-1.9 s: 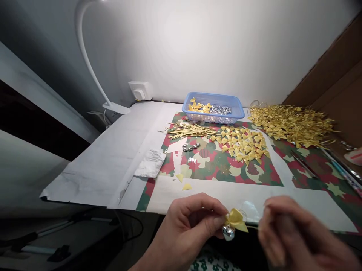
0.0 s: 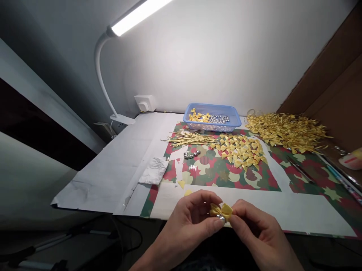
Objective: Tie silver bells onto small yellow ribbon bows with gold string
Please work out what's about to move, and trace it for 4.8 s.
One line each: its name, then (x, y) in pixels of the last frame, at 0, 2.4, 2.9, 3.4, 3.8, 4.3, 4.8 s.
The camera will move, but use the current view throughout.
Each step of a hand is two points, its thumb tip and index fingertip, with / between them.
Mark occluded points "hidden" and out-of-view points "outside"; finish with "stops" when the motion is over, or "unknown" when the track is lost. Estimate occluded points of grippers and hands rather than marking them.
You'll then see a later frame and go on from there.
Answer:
yellow ribbon bow with silver bell: (221, 214) (227, 190) stops
gold string: hidden hidden (195, 132) (217, 142) (246, 204) (242, 200) (235, 212)
left hand: (229, 221)/(225, 206) (202, 140)/(201, 138) (200, 133)/(199, 133) (225, 145)/(222, 152) (253, 200)/(254, 209) (247, 203)/(249, 213) (245, 215)/(246, 236)

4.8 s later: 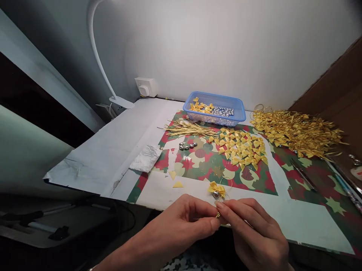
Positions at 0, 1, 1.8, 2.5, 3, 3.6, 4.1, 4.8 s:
gold string: (218, 215) (221, 211) (215, 211) (218, 209) (218, 208) (219, 208) (221, 208) (217, 200)
left hand: (228, 221)/(226, 243) (216, 212)/(218, 233) (213, 220)/(218, 220) (213, 206)/(219, 220) (212, 204)/(220, 218) (214, 205)/(219, 215) (218, 204)/(223, 218) (213, 193)/(217, 202)
right hand: (232, 217)/(219, 205) (224, 209)/(222, 218) (228, 210)/(224, 219) (227, 209)/(220, 213) (225, 209)/(220, 215) (231, 207)/(223, 216) (228, 207)/(225, 218) (231, 189)/(222, 185)

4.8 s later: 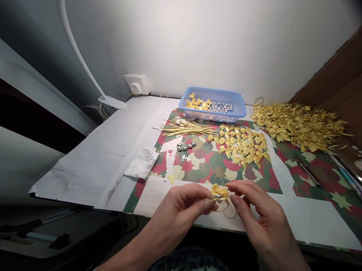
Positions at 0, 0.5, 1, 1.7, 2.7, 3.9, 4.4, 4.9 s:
gold string: (222, 207) (220, 208) (212, 203) (216, 213) (216, 204) (214, 201) (192, 221) (160, 251)
left hand: (216, 200)/(221, 210) (216, 204)/(222, 215) (216, 191)/(216, 200) (217, 199)/(219, 211) (214, 201)/(222, 210) (213, 199)/(221, 204) (203, 189)/(210, 200) (214, 192)/(214, 198)
right hand: (235, 194)/(226, 190) (228, 205)/(224, 209) (231, 189)/(228, 195) (226, 196)/(224, 204) (226, 205)/(222, 211) (227, 199)/(220, 200) unknown

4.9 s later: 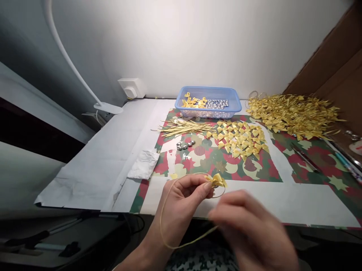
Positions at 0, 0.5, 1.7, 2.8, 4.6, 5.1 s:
yellow ribbon bow with silver bell: (217, 181) (219, 183) (219, 189) (222, 196) (217, 187) (212, 189)
gold string: (168, 242) (187, 225) (186, 233) (191, 233) (218, 197) (212, 200)
left hand: (215, 184)/(216, 190) (218, 182)/(221, 190) (220, 189)/(221, 200) (226, 194)/(221, 206) (207, 187)/(214, 198) (202, 190)/(211, 202)
right hand: (228, 207)/(215, 207) (233, 201)/(223, 193) (233, 200)/(225, 199) (232, 199)/(226, 205) unknown

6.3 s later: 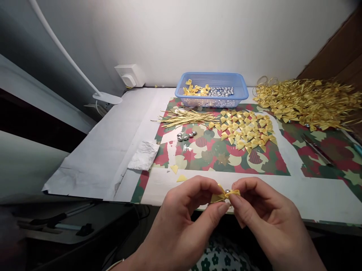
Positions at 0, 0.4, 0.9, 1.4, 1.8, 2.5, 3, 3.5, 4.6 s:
yellow ribbon bow with silver bell: (226, 196) (228, 190) (226, 191) (225, 189) (226, 189) (224, 187) (224, 185) (224, 185) (220, 184)
gold string: (217, 201) (230, 204) (224, 210) (223, 204) (222, 204) (221, 201) (221, 201) (220, 201) (214, 197)
left hand: (224, 202)/(228, 198) (227, 194)/(224, 191) (223, 187)/(222, 194) (222, 184)/(222, 191) (223, 186)/(223, 192) (224, 188)/(222, 193) (225, 189)/(223, 193) (225, 187)/(222, 194) (220, 186)/(219, 189)
right hand: (231, 192)/(230, 198) (271, 199)/(268, 185) (245, 210)/(229, 202) (237, 206)/(227, 197) (232, 205)/(226, 199) (234, 201)/(223, 196) (234, 199)/(222, 191) (235, 195)/(223, 191) (236, 196)/(230, 189)

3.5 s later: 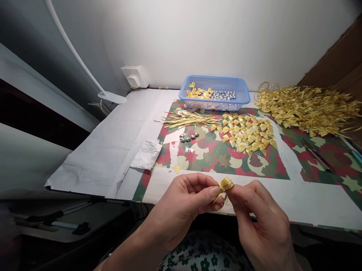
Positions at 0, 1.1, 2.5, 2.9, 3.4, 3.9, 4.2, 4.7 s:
yellow ribbon bow with silver bell: (226, 185) (222, 185) (222, 189) (220, 193) (219, 186) (220, 186) (219, 189) (221, 195)
left hand: (227, 186)/(224, 193) (222, 186)/(221, 189) (211, 189)/(217, 195) (217, 192)/(223, 191) (214, 186)/(219, 187) (211, 187)/(221, 192) (209, 194)/(223, 204) (220, 202)/(225, 202)
right hand: (236, 195)/(224, 191) (237, 196)/(232, 189) (251, 194)/(245, 181) (224, 188)/(225, 204) (222, 199)/(217, 198) (225, 195)/(224, 210) (223, 200)/(214, 204) (230, 182)/(225, 192)

